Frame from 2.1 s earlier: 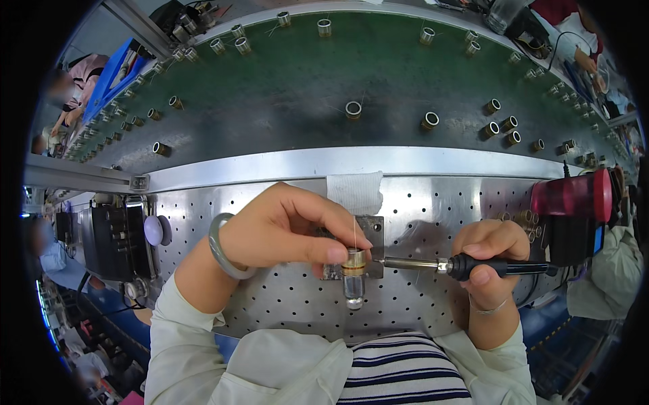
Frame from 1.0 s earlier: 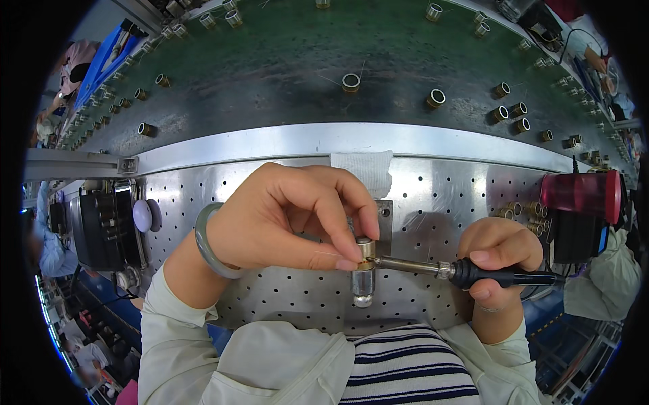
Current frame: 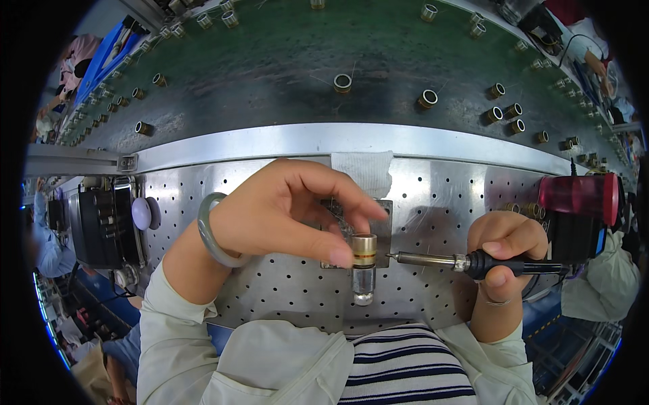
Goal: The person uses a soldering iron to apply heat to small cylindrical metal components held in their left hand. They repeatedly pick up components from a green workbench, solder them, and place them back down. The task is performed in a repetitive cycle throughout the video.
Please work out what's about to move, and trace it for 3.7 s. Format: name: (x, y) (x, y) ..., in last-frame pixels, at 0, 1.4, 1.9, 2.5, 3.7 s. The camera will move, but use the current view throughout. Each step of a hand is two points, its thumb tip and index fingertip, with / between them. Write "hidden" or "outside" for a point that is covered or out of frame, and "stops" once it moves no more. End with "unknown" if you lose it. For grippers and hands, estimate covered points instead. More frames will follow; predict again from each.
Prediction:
black-handled soldering iron: (477, 264) (478, 268) (480, 271) (485, 270) (487, 238)
small metal cylinder coil: (364, 249) (381, 254) (384, 250) (389, 251) (152, 72)
small metal cylinder coil: (343, 83) (343, 83) (343, 83) (343, 83) (307, 80)
left hand: (344, 259)/(374, 214) (366, 267)/(376, 248) (367, 270)/(368, 252) (369, 260)/(397, 227) (316, 94)/(317, 65)
right hand: (479, 278)/(495, 249) (472, 285)/(490, 251) (472, 290)/(492, 256) (474, 292)/(495, 259) (492, 249)/(498, 225)

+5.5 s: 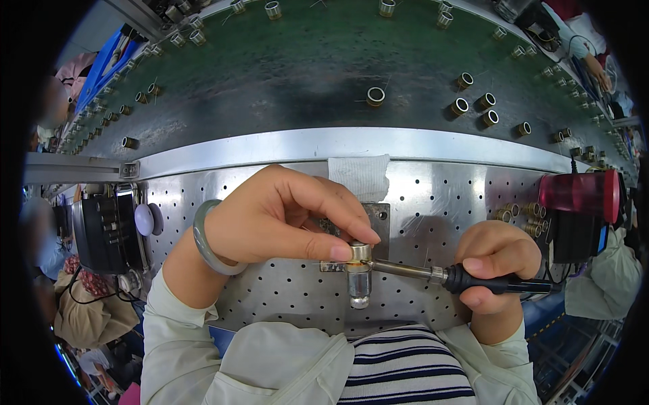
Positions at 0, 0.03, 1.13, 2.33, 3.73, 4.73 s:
black-handled soldering iron: (458, 277) (458, 278) (465, 270) (465, 276) (494, 240) (485, 242)
small metal cylinder coil: (464, 81) (464, 81) (464, 81) (464, 81) (464, 81) (399, 253)
left hand: (340, 264)/(368, 234) (340, 264)/(369, 234) (353, 267)/(375, 242) (344, 256)/(375, 230) (428, 86)/(437, 70) (355, 247)/(380, 219)
right hand: (448, 301)/(468, 269) (449, 300)/(468, 270) (461, 286)/(481, 251) (453, 298)/(475, 264) (495, 246)/(505, 230) (485, 246)/(495, 232)

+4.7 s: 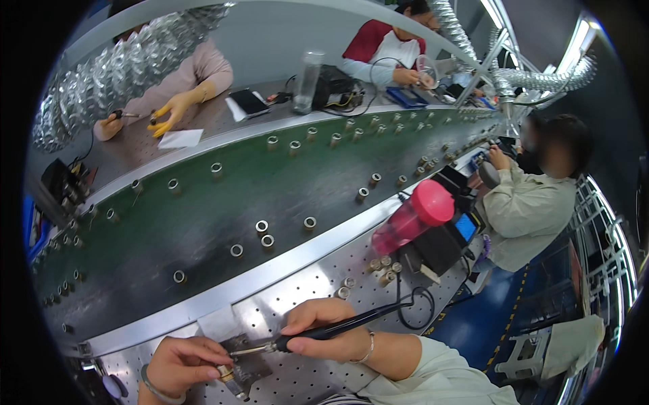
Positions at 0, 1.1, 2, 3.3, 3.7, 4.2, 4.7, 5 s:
black-handled soldering iron: (286, 343) (300, 355) (300, 353) (305, 347) (308, 348) (310, 347) (312, 346) (315, 343)
small metal cylinder coil: (225, 373) (230, 370) hidden (234, 364) stops
right hand: (290, 345)/(289, 334) (306, 363)/(300, 343) (307, 365)/(298, 342) (312, 356)/(307, 333) (315, 358)/(306, 336) (318, 358)/(308, 334) stops

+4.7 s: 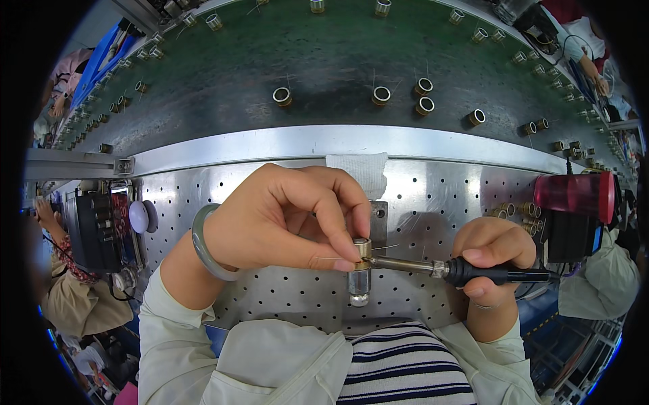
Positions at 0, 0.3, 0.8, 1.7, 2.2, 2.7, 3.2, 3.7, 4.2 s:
black-handled soldering iron: (459, 271) (464, 269) (466, 270) (488, 259) (492, 243) (493, 233) (486, 258) (474, 269) (473, 270)
small metal cylinder coil: (361, 252) (364, 256) (372, 253) (387, 249) (142, 73) (148, 52) stops
small metal cylinder coil: (380, 96) (380, 96) (380, 96) (380, 96) (380, 96) (382, 80) (392, 248) stops
left hand: (342, 275)/(348, 252) (344, 266)/(360, 243) (352, 259)/(376, 232) (363, 263)/(388, 231) (157, 77)/(152, 68) (369, 111)/(375, 79) (366, 255)/(396, 224) (365, 267)/(374, 244) (365, 270)/(369, 250)
right hand: (453, 288)/(472, 254) (457, 287)/(476, 255) (460, 288)/(478, 256) (485, 275)/(500, 244) (502, 252)/(505, 228) (495, 243)/(505, 223) (491, 270)/(501, 243) (468, 282)/(487, 253) (466, 286)/(486, 255)

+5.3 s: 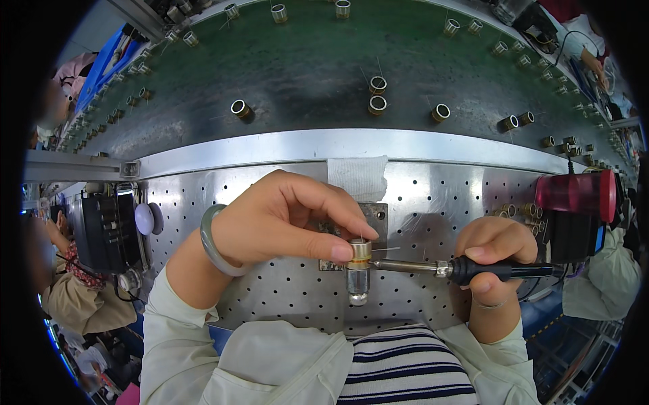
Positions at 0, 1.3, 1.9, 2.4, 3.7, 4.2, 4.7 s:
black-handled soldering iron: (462, 269) (461, 271) (474, 251) (478, 242) (468, 270) stops
small metal cylinder coil: (359, 253) (366, 253) (166, 68) (165, 78) stops
small metal cylinder coil: (377, 86) (377, 86) (377, 86) (369, 81) (384, 251) stops
left hand: (342, 261)/(365, 232) (350, 261)/(376, 232) (180, 72)/(176, 61) (351, 96)/(369, 81) (364, 267)/(372, 249) unknown
right hand: (461, 286)/(476, 253) (457, 286)/(472, 259) (479, 260)/(486, 237) (481, 253)/(490, 233) (462, 283)/(479, 254) (465, 284)/(483, 252) (464, 288)/(483, 258)

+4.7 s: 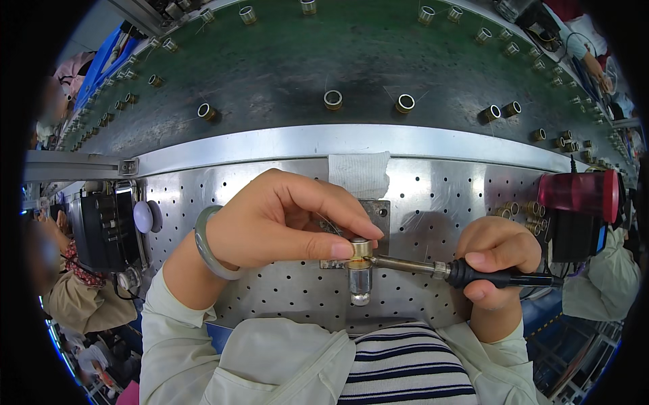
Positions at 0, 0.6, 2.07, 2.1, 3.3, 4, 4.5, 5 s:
black-handled soldering iron: (460, 272) (477, 266) (476, 264) (476, 264) (478, 270) stops
small metal cylinder coil: (360, 252) (364, 252) (371, 252) (372, 252) (386, 251) stops
left hand: (344, 257)/(370, 231) (347, 244)/(377, 207) (359, 254)/(367, 237) (361, 252)/(368, 236) (370, 272)/(370, 251) (367, 270)/(367, 249) (369, 252)/(396, 227) (370, 256)/(395, 230)
right hand: (453, 292)/(473, 261) (476, 281)/(491, 248) (471, 281)/(492, 245) (471, 280)/(492, 245) (471, 287)/(493, 253) (465, 294)/(487, 262) stops

